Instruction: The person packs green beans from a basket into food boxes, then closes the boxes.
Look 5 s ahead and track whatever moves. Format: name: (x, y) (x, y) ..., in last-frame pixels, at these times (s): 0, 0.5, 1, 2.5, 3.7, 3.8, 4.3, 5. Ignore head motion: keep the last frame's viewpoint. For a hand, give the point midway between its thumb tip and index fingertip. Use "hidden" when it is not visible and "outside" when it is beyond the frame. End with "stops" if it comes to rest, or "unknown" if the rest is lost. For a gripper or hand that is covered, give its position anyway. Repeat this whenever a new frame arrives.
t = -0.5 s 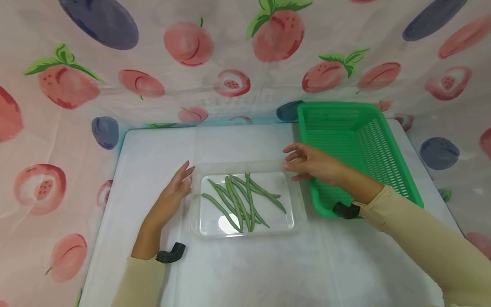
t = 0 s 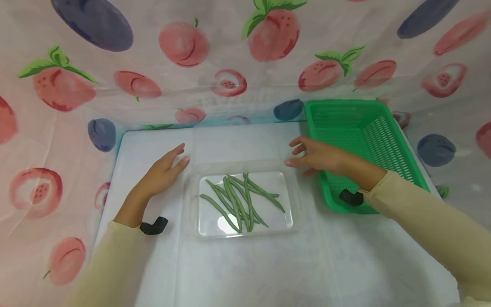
translucent plastic lid: (239, 143) (239, 143) (239, 143) (234, 135) (238, 155) (238, 156) (242, 164) (245, 182)
left hand: (188, 151) (195, 130) (204, 132) (194, 130) (187, 161) (186, 163) (204, 168) (219, 210)
right hand: (287, 153) (269, 116) (258, 123) (276, 122) (282, 153) (281, 154) (282, 158) (281, 199)

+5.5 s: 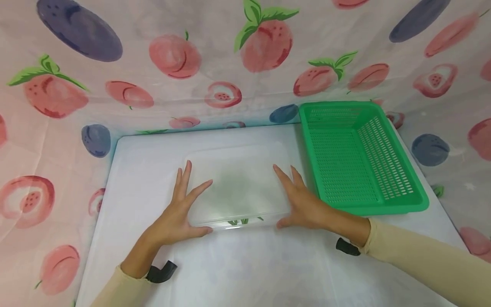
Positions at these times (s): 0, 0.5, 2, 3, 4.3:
left hand: (213, 206) (211, 207) (212, 205) (228, 195) (225, 168)
right hand: (276, 195) (277, 194) (278, 198) (253, 185) (243, 161)

